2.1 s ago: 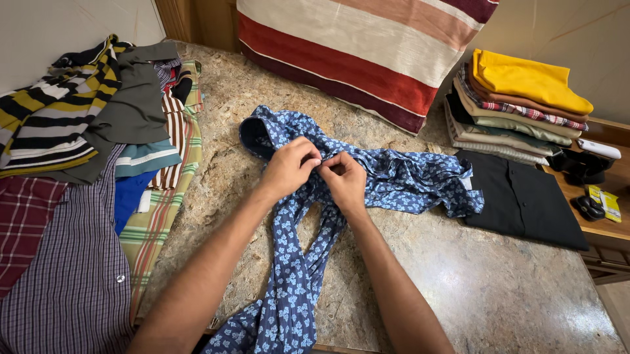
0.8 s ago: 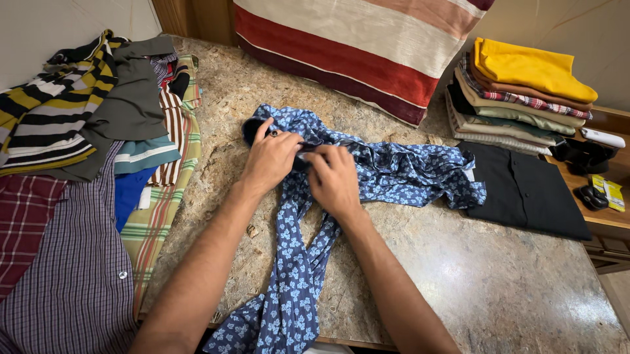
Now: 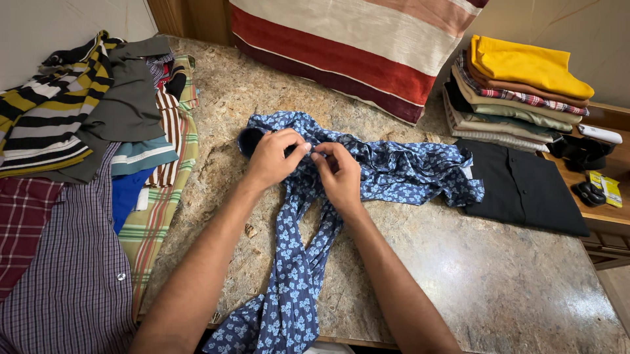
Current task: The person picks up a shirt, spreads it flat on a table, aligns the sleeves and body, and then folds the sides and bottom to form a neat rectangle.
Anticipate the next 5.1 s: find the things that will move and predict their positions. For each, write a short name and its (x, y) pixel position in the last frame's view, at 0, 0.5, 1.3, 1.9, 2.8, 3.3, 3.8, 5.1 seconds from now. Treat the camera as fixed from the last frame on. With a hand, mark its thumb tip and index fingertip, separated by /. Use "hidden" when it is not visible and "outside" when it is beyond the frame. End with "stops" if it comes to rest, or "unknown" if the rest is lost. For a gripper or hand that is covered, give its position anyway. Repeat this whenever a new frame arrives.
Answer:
left hand: (306, 146)/(303, 149) (312, 151)/(309, 153) (313, 155)/(309, 149) (310, 158)/(311, 148) (313, 156)/(318, 153) (319, 153)/(302, 145) (311, 159)/(309, 153) (307, 166)/(299, 158)
right hand: (313, 156)/(318, 150) (312, 158)/(316, 151) (318, 161)/(322, 156) (318, 161)/(320, 156) (324, 157)/(328, 156) (331, 149)/(331, 146) (317, 161)/(317, 155) (320, 156)/(325, 148)

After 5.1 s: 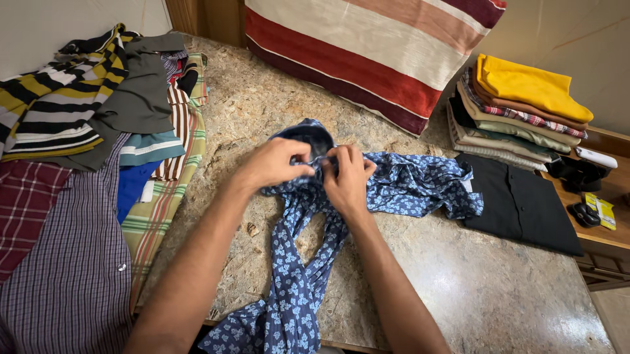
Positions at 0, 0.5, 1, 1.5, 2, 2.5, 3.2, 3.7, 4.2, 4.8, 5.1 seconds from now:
blue floral shirt: (376, 184) (346, 182) (298, 238) (304, 236) (326, 232) (334, 227) (323, 215) (327, 213) (326, 212) (332, 212) (338, 208)
left hand: (315, 169)/(308, 161) (287, 139)/(277, 137) (313, 139)/(310, 127) (297, 131)/(294, 114) (280, 123)/(287, 129) (261, 119)/(258, 127) (243, 116)/(238, 114) (240, 115)/(236, 114) (236, 115)/(232, 115) stops
right hand: (328, 160)/(333, 152) (366, 171)/(378, 171) (340, 179)/(333, 182) (363, 153)/(359, 155) (404, 147)/(393, 148) (413, 178)/(411, 165) (400, 172)/(398, 176) (428, 183)/(425, 173) (440, 187)/(444, 177) (448, 194)/(454, 177) (449, 181)/(447, 184)

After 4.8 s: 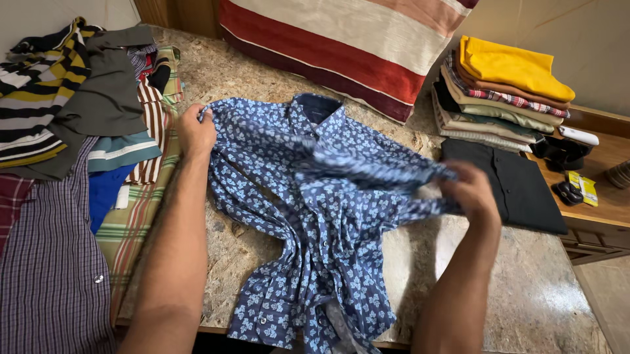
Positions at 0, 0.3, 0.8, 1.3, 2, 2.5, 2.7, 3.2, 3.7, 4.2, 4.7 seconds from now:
blue floral shirt: (320, 206) (325, 202) (331, 200) (335, 199) (331, 200) (323, 214) (325, 205) (326, 193) (325, 189) (327, 186) (330, 183)
left hand: (210, 110)/(206, 108) (213, 110)/(208, 108) (215, 110)/(209, 109) (218, 112)/(211, 109) (217, 136)/(221, 135) (238, 136)/(229, 130) (226, 101)/(224, 101) (273, 118)/(264, 100) (254, 119)/(249, 106) (199, 174)/(169, 142) (149, 84)/(143, 47)
right hand: (435, 184)/(441, 167) (436, 171)/(434, 174) (470, 157)/(451, 168) (546, 170)/(542, 145) (408, 161)/(425, 151) (397, 169)/(401, 167) (428, 143)/(424, 143) (389, 142)/(405, 133) (385, 158)/(406, 143) (384, 158)/(406, 143) (392, 153)/(407, 142)

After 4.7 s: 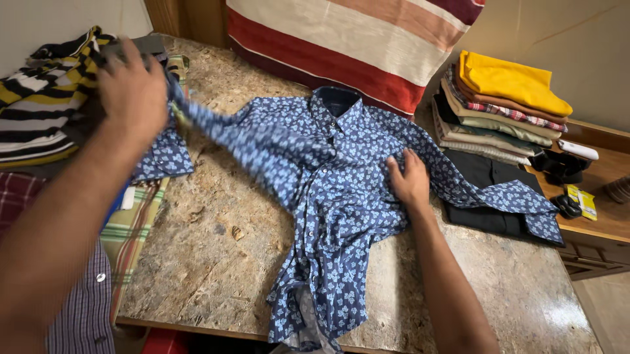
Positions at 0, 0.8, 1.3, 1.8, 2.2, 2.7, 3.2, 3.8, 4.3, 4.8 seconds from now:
blue floral shirt: (330, 189) (330, 186) (325, 179) (325, 175) (325, 175) (330, 173) (332, 178) (333, 174) (331, 181) (330, 183)
left hand: (156, 93)/(151, 58) (243, 143)/(248, 148) (225, 133)/(231, 139) (222, 131)/(231, 138) (219, 127)/(225, 131) (223, 135)/(229, 139) (236, 144)/(242, 153) (226, 126)/(232, 137) (239, 150)/(242, 149) (227, 167)/(229, 154)
right hand: (391, 159)/(405, 149) (422, 179)/(415, 189) (435, 179)/(427, 180) (434, 180)/(427, 186) (432, 183)/(432, 186) (438, 180)/(431, 182) (429, 186)/(421, 186) (445, 180)/(436, 181) (435, 187)/(429, 192) (432, 189)/(430, 190)

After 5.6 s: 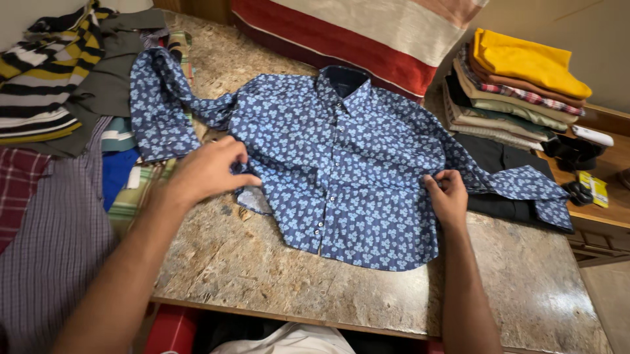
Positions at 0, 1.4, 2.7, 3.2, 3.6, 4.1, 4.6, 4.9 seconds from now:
blue floral shirt: (335, 169) (333, 170) (337, 161) (329, 164) stops
left hand: (256, 179)/(240, 166) (219, 165)/(229, 165) (220, 138)/(219, 145) (231, 153)/(211, 156) (238, 107)/(231, 99) (233, 117)/(227, 101) (322, 123)/(318, 120) (317, 116)/(320, 114)
right hand: (426, 178)/(437, 179) (433, 218)/(418, 208) (435, 190)/(435, 190) (427, 189)/(446, 186) (431, 159)/(437, 152) (422, 159)/(443, 151) (373, 140)/(371, 132) (381, 127)/(380, 124)

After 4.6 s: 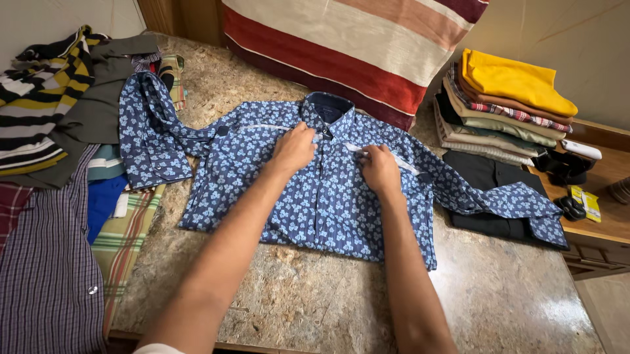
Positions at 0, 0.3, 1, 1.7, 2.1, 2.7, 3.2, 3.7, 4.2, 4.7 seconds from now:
left hand: (314, 143)/(311, 140) (310, 136)/(312, 134) (280, 136)/(279, 131) (210, 181)/(185, 176) (208, 183)/(195, 190) (252, 184)/(248, 164) (204, 163)/(210, 141) (148, 89)/(145, 91) (168, 134)/(111, 116) (136, 123)/(127, 127)
right hand: (366, 160)/(363, 151) (373, 147)/(373, 143) (377, 163)/(390, 147) (416, 215)/(436, 222) (429, 230)/(437, 236) (378, 216)/(388, 201) (377, 179)/(390, 158) (249, 208)/(248, 177) (251, 207)/(251, 178) (248, 206)/(253, 173)

